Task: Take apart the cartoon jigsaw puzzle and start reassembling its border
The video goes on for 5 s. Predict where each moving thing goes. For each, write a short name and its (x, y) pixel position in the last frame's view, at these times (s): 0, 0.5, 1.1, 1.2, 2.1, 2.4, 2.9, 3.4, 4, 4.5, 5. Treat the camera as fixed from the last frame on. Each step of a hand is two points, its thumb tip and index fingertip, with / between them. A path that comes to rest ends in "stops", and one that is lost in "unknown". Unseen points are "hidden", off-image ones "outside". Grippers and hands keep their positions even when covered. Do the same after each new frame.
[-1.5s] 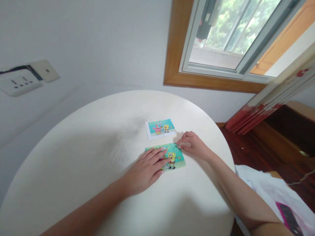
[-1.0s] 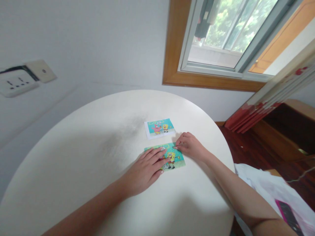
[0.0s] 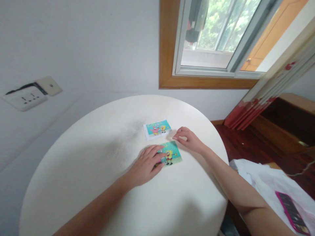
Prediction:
cartoon jigsaw puzzle: (165, 155) (165, 155) (165, 155) (165, 155) (165, 155) (163, 156) (185, 141) (192, 137) stops
left hand: (161, 163)/(167, 156) (131, 161)/(134, 152) (137, 172)/(144, 165) (139, 174)/(148, 164) (139, 174)/(149, 166) (139, 174)/(148, 164) (139, 174)/(147, 165) (141, 175)/(146, 161) (144, 179)/(145, 162) stops
right hand: (177, 138)/(173, 139) (155, 198)/(153, 166) (162, 175)/(159, 159) (177, 156)/(173, 151) (167, 172)/(165, 156) (152, 193)/(152, 167) (182, 157)/(178, 148) (176, 165)/(172, 148) (167, 181)/(163, 158) unknown

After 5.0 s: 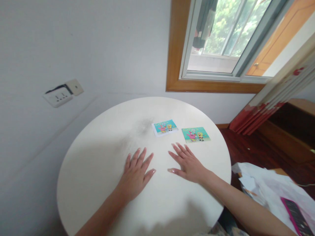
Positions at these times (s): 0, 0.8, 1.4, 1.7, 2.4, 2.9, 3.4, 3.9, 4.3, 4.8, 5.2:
cartoon jigsaw puzzle: (196, 135) (196, 135) (183, 146) (166, 157) (157, 156) (159, 157) (159, 161) (158, 160) (159, 158) (160, 158) (158, 156)
left hand: (152, 170)/(153, 155) (149, 163)/(146, 145) (148, 161)/(147, 146) (149, 162)/(149, 148) (154, 149)/(152, 149) (155, 148)/(152, 149) (157, 148)/(155, 152) (153, 144)/(155, 143) (162, 162)/(155, 153) (158, 158)/(154, 159) (151, 146)/(152, 146)
right hand: (172, 172)/(169, 152) (190, 142)/(191, 126) (185, 146)/(184, 137) (169, 157)/(167, 146) (161, 144)/(162, 144) (159, 145)/(162, 146) (160, 146)/(162, 148) (158, 149)/(157, 152) (164, 172)/(162, 146) (163, 170)/(160, 151) (162, 165)/(162, 152)

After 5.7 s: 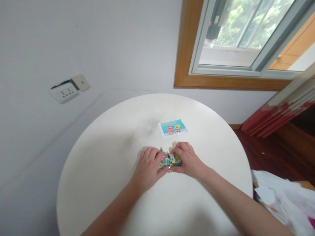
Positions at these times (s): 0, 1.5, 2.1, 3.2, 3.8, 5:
cartoon jigsaw puzzle: (167, 159) (170, 167) (170, 166) (168, 164) (167, 164) (167, 168)
left hand: (168, 167)/(164, 158) (173, 171)/(170, 164) (172, 167)/(165, 170) (167, 161)/(165, 163) (170, 164)/(164, 163) (164, 153)/(165, 149)
right hand: (169, 172)/(171, 154) (178, 181)/(172, 162) (179, 172)/(178, 166) (172, 173)/(172, 155) (172, 168)/(170, 158) (172, 159)/(166, 153)

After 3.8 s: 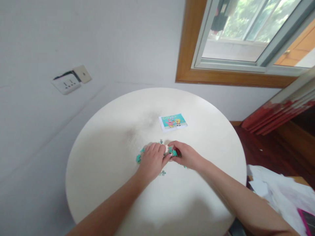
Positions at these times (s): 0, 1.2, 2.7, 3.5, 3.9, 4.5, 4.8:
cartoon jigsaw puzzle: (166, 155) (166, 158) (166, 161) (169, 159) (159, 161) (162, 160) (163, 160)
left hand: (169, 155)/(164, 154) (164, 145)/(165, 141) (166, 155)/(162, 156) (162, 154)/(165, 151) (154, 157)/(156, 156) (159, 158)/(161, 157) (157, 156)/(161, 154)
right hand: (171, 159)/(169, 149) (171, 151)/(165, 145) (168, 141)/(176, 151) (180, 150)/(174, 149) (162, 167)/(160, 160) (165, 161)/(163, 157) (166, 160)/(163, 158)

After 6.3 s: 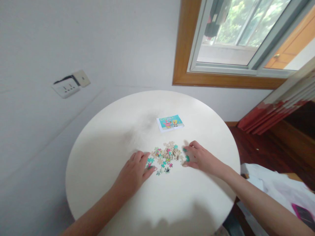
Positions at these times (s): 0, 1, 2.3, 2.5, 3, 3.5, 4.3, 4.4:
cartoon jigsaw puzzle: (166, 157) (167, 162) (127, 141) (126, 142) stops
pair of teal puzzle pieces: hidden hidden (167, 147) (164, 147) (136, 140) hidden hidden hidden
left hand: (154, 167)/(152, 157) (169, 164)/(172, 150) (141, 137)/(142, 136) (141, 136)/(140, 137) (131, 130)/(132, 131) (156, 149)/(157, 149) (156, 176)/(157, 156) (156, 176)/(158, 157)
right hand: (186, 165)/(183, 150) (187, 146)/(181, 143) (176, 151)/(172, 144) (169, 148)/(165, 147) (141, 139)/(138, 142) (181, 142)/(177, 144) (179, 176)/(177, 154) (180, 175)/(176, 154)

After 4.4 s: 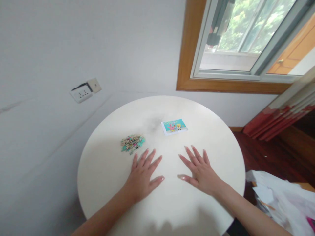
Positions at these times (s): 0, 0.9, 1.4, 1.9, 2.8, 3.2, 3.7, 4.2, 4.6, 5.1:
cartoon jigsaw puzzle: (132, 143) (132, 143) (132, 143) (132, 143) (154, 151) (172, 160) (170, 158) stops
single jigsaw piece: hidden hidden hidden hidden hidden hidden hidden hidden (182, 152) (194, 136)
left hand: (161, 178)/(162, 159) (161, 177)/(162, 158) (161, 177)/(162, 158) (147, 158)/(148, 142) (160, 153)/(162, 143) (177, 167)/(179, 153) (174, 165)/(178, 156) (176, 167)/(179, 155) (172, 167)/(176, 157) (163, 151)/(168, 149)

